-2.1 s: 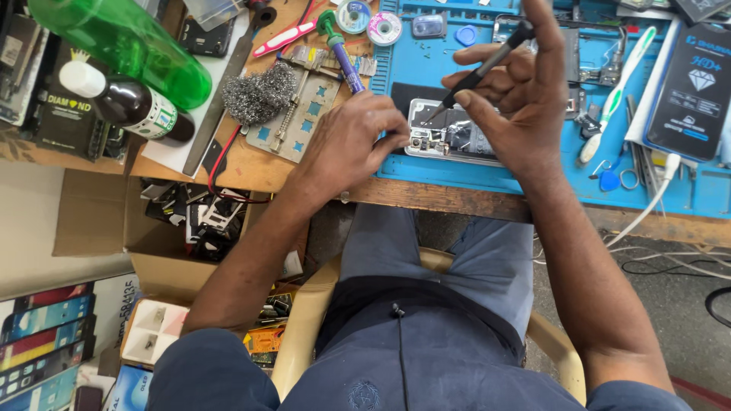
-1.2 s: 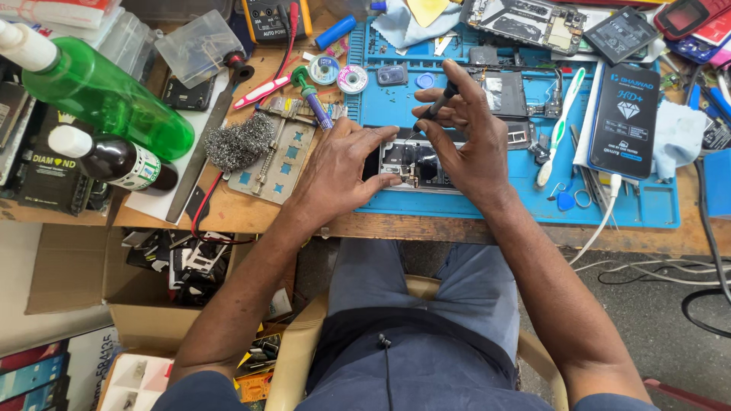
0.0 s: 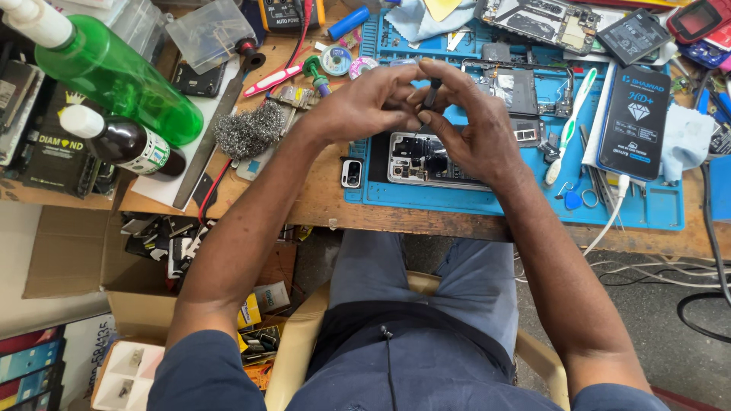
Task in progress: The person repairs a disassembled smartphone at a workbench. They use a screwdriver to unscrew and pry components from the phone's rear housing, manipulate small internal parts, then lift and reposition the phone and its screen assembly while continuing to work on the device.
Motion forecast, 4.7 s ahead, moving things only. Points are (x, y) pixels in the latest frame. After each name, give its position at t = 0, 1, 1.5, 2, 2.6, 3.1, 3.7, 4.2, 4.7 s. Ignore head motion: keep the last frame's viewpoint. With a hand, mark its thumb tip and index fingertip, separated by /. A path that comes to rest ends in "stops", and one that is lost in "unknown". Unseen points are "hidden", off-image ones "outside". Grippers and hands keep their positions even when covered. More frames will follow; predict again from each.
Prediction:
black and silver precision screwdriver: (428, 100) (432, 99) (435, 102) (430, 104) (442, 100) (464, 88) (443, 102) (426, 105) (409, 101)
left hand: (419, 123)/(448, 75) (431, 128)/(447, 63) (429, 131)/(450, 66) (437, 139)/(451, 83) (414, 111)/(418, 103) (420, 130)/(416, 120) (382, 187)/(386, 170) (399, 196)/(394, 102) (401, 192)/(391, 115)
right hand: (422, 114)/(427, 58) (428, 120)/(438, 64) (428, 121)/(437, 62) (421, 127)/(440, 64) (434, 126)/(466, 46) (451, 104)/(528, 35) (426, 118)/(473, 53) (414, 122)/(442, 58) (402, 120)/(394, 60)

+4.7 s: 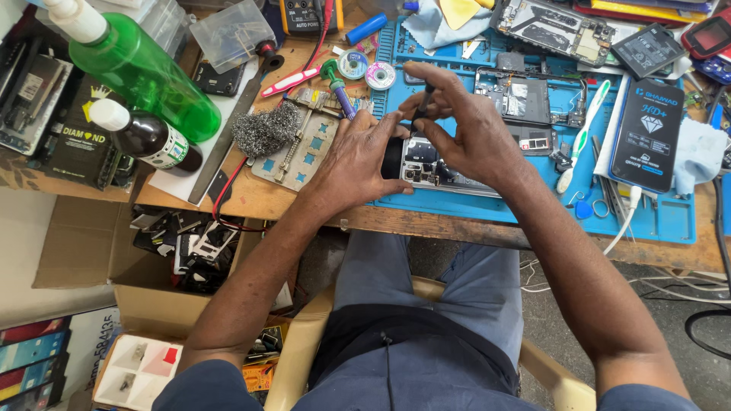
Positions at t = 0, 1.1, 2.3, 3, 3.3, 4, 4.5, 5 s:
black and silver precision screwdriver: (421, 107) (401, 100) (428, 104) (425, 103) (433, 101) (519, 117) (620, 141) (572, 159)
left hand: (409, 197)/(402, 120) (405, 129)/(414, 76) (417, 131)/(430, 75) (406, 128)/(425, 91) (405, 120)/(410, 101) (389, 180)/(392, 177) (423, 201)/(443, 140) (421, 203)/(450, 146)
right hand: (414, 126)/(408, 66) (399, 123)/(376, 68) (420, 124)/(426, 49) (410, 131)/(434, 63) (423, 123)/(450, 52) (494, 128)/(590, 94) (582, 156)/(702, 136) (543, 167)/(638, 146)

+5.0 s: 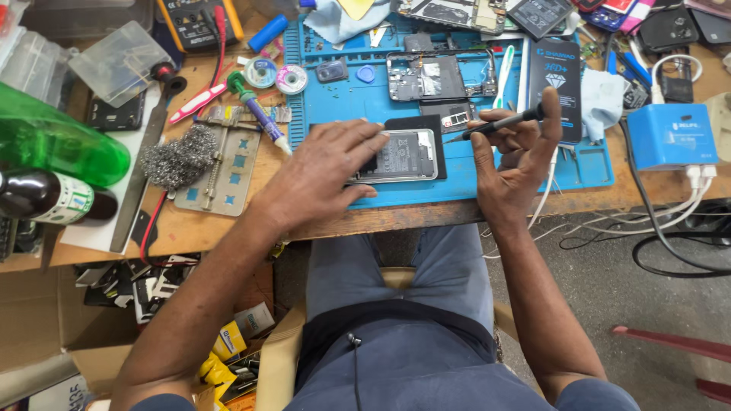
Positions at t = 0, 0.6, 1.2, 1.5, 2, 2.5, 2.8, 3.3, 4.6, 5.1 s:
black and silver precision screwdriver: (498, 123) (464, 114) (454, 108) (452, 99) (449, 89) (456, 92) (462, 97) (458, 101) (462, 106) (478, 101)
left hand: (369, 194)/(383, 133) (404, 217)/(412, 150) (409, 216)/(413, 150) (408, 216)/(414, 149) (439, 109)/(455, 58) (446, 119)/(458, 76) (455, 126)/(461, 81) (447, 124)/(465, 85) (423, 121)/(428, 116) (425, 130)/(426, 123)
right hand: (475, 136)/(551, 101) (448, 126)/(498, 83) (435, 120)/(464, 72) (435, 111)/(458, 59) (441, 106)/(451, 45) (448, 107)/(459, 55) (451, 109)/(464, 59) (447, 115)/(464, 58) (451, 123)/(491, 54) (459, 118)/(525, 50)

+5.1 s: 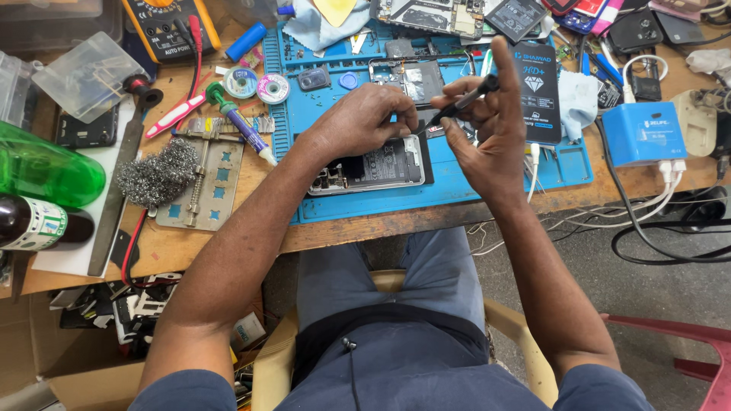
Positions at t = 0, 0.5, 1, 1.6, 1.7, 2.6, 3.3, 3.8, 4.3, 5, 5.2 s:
black and silver precision screwdriver: (459, 104) (520, 114) (496, 138) (447, 137) (445, 138) (437, 146) (440, 134) stops
left hand: (408, 133)/(409, 126) (425, 148)/(427, 145) (406, 155)/(417, 136) (398, 192)/(410, 136) (398, 193)/(410, 137) (432, 173)/(434, 145) (432, 159)/(449, 100) (431, 160)/(445, 108) (408, 85)/(417, 48) (403, 74)/(406, 39) unknown
right hand: (442, 120)/(502, 54) (496, 121)/(604, 84) (477, 143)/(542, 102) (428, 149)/(458, 97) (424, 148)/(455, 99) (438, 155)/(454, 109) (430, 150)/(443, 95) (433, 148)/(446, 92) (439, 153)/(456, 89) (432, 153)/(457, 89) (432, 154)/(456, 90)

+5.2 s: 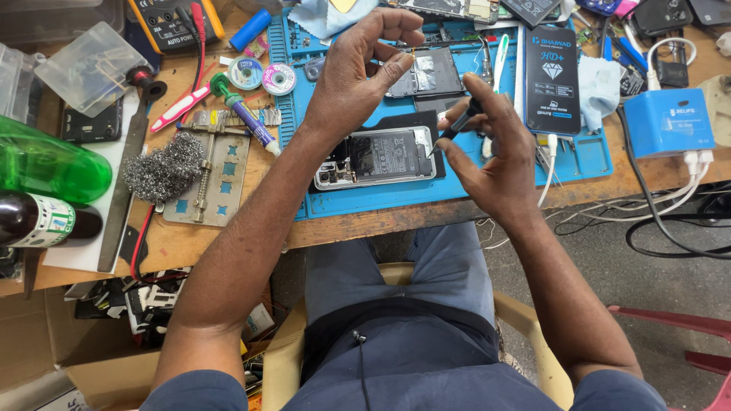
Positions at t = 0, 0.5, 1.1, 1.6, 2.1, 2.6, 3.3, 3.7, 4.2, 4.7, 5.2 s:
black and silver precision screwdriver: (455, 128) (458, 130) (511, 126) (554, 132) (469, 149) (455, 154) (459, 141) (456, 133) (456, 137) stops
right hand: (444, 145)/(469, 78) (443, 150)/(486, 74) (484, 138)/(581, 80) (525, 141)/(635, 100) (452, 161)/(496, 109) (438, 165)/(463, 120) (448, 155)/(462, 95) (449, 153)/(462, 95) (441, 158)/(458, 103) (446, 154)/(464, 101) (450, 155)/(476, 98)

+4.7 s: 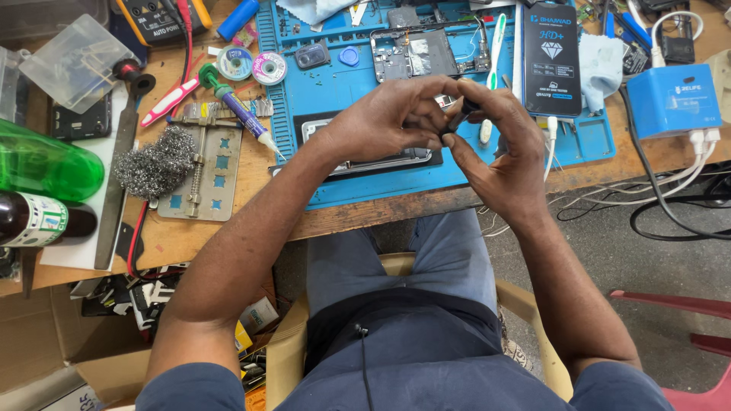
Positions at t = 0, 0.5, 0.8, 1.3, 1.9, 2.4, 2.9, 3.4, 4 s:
black and silver precision screwdriver: (453, 123) (457, 125) (459, 123) (487, 120) (565, 135) (557, 149) (543, 150) (535, 145) (546, 138)
left hand: (444, 149)/(467, 85) (444, 156)/(466, 93) (433, 149)/(447, 106) (423, 158)/(426, 147) (422, 150)/(414, 144) (408, 144)/(405, 140) (404, 142)/(406, 137) (410, 139)/(404, 133) (426, 133)/(432, 127)
right hand: (444, 141)/(461, 85) (448, 141)/(473, 81) (446, 141)/(482, 73) (462, 136)/(546, 69) (533, 142)/(662, 103) (528, 156)/(652, 119) (517, 158)/(637, 120) (510, 153)/(626, 114) (521, 143)/(638, 106)

